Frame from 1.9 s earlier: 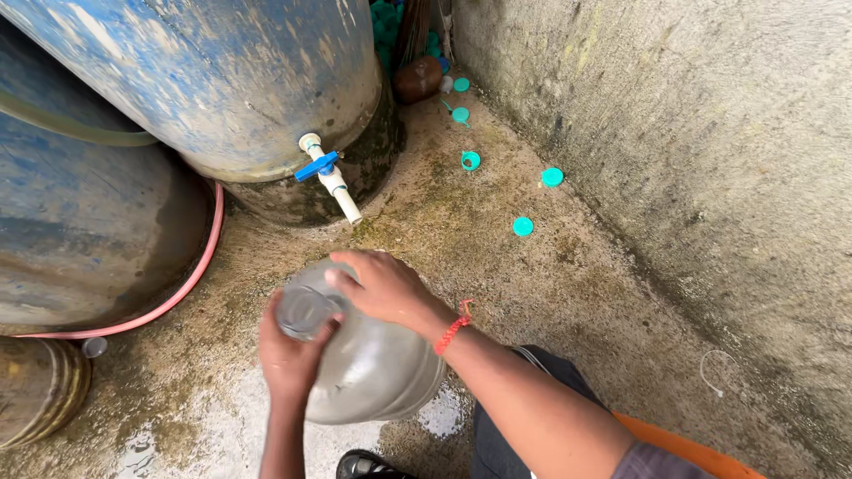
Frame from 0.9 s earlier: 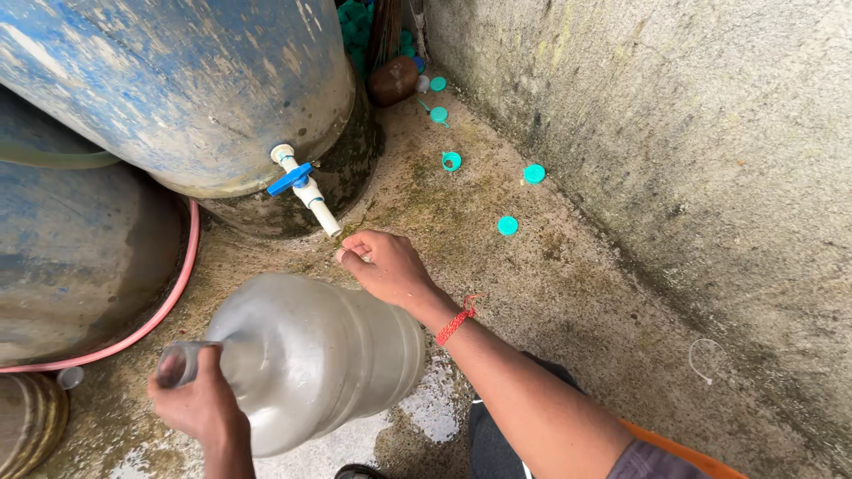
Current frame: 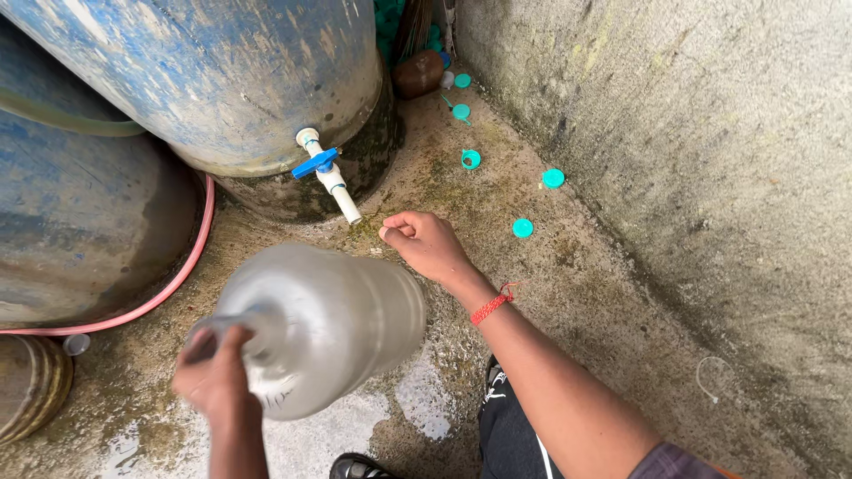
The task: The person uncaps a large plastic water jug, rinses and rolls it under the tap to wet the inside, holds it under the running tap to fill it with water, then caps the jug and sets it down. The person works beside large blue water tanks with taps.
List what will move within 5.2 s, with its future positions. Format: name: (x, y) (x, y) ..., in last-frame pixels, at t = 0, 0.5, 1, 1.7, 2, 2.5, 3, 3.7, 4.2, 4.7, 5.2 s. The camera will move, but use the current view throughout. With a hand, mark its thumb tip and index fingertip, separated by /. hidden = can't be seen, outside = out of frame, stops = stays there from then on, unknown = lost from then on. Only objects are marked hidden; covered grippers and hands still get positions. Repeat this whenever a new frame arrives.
large clear plastic water jug: (317, 327) (291, 327) (352, 318) (289, 329) (328, 300) (306, 315) (305, 316) (300, 321) (286, 317) (354, 333) (257, 374)
left hand: (248, 327)/(216, 327) (244, 318)/(197, 340) (376, 312)/(337, 270) (205, 327)/(226, 311) (310, 293)/(314, 291) (305, 307)/(258, 293) (314, 305)/(267, 314) (272, 310)/(268, 300) (267, 310)/(254, 297) (354, 303)/(338, 290) (164, 347)/(160, 349)
right hand: (383, 233)/(387, 227) (380, 239)/(385, 232) (334, 286)/(337, 240) (305, 313)/(304, 272) (336, 246)/(351, 219) (319, 265)/(301, 254) (315, 275)/(324, 230) (314, 264)/(302, 262) (322, 255)/(329, 234) (355, 256)/(375, 250) (318, 263)/(324, 239)

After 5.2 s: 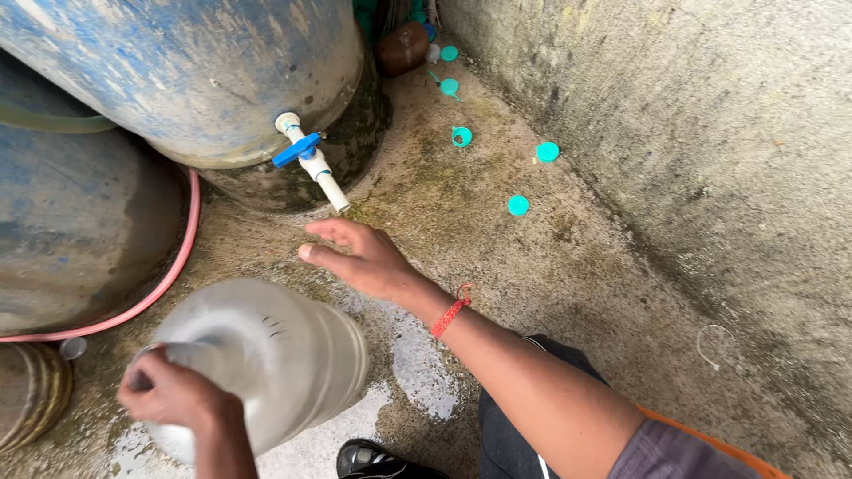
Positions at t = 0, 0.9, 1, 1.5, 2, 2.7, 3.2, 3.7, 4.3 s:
large clear plastic water jug: (253, 369) (260, 352) (251, 361) (359, 318) (279, 363) (289, 328) (331, 345) (326, 337) (335, 300)
left hand: (153, 349)/(150, 350) (167, 325)/(173, 310) (139, 339)/(146, 321) (249, 290)/(233, 270) (205, 306)/(234, 290) (259, 284)/(218, 288) (296, 288)/(262, 284) (239, 293)/(227, 307) (296, 296)/(265, 297)
right hand: (302, 254)/(309, 228) (315, 233)/(314, 231) (319, 232)/(316, 231) (375, 197)/(370, 212) (284, 280)/(264, 245) (304, 298)/(299, 247) (396, 412)/(303, 342) (364, 412)/(307, 373) (331, 329)/(303, 275)

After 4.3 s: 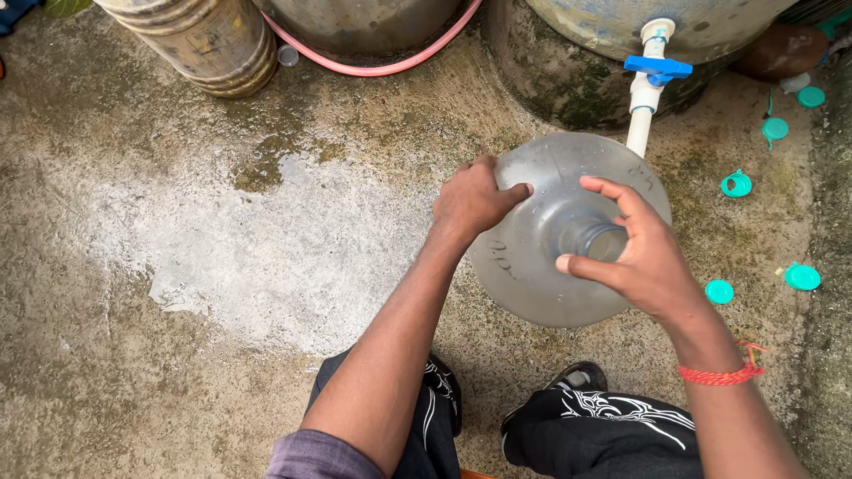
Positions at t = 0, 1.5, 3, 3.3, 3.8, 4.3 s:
large clear plastic water jug: (567, 230) (594, 234) (520, 226) (551, 214) (538, 235) (529, 186)
left hand: (529, 192)/(491, 166) (594, 216)/(522, 190) (470, 158)/(438, 166) (485, 142)/(458, 148) (448, 118)/(434, 131) (468, 143)/(435, 150)
right hand: (567, 256)/(582, 189) (653, 263)/(676, 213) (520, 246)/(578, 178) (584, 224)/(616, 178) (543, 257)/(595, 173) (551, 231)/(604, 168)

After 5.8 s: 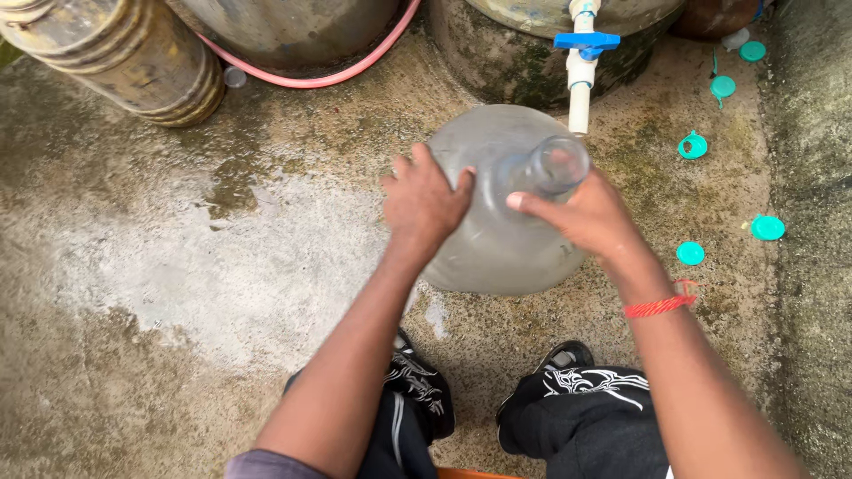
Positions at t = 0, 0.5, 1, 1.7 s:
large clear plastic water jug: (503, 200) (419, 213) (525, 217) (452, 176)
left hand: (470, 175)/(418, 158) (342, 161)/(326, 170) (553, 224)/(499, 209) (390, 177)/(338, 177)
right hand: (512, 210)/(541, 158) (390, 282)/(415, 196) (571, 188)/(627, 171) (459, 219)/(486, 172)

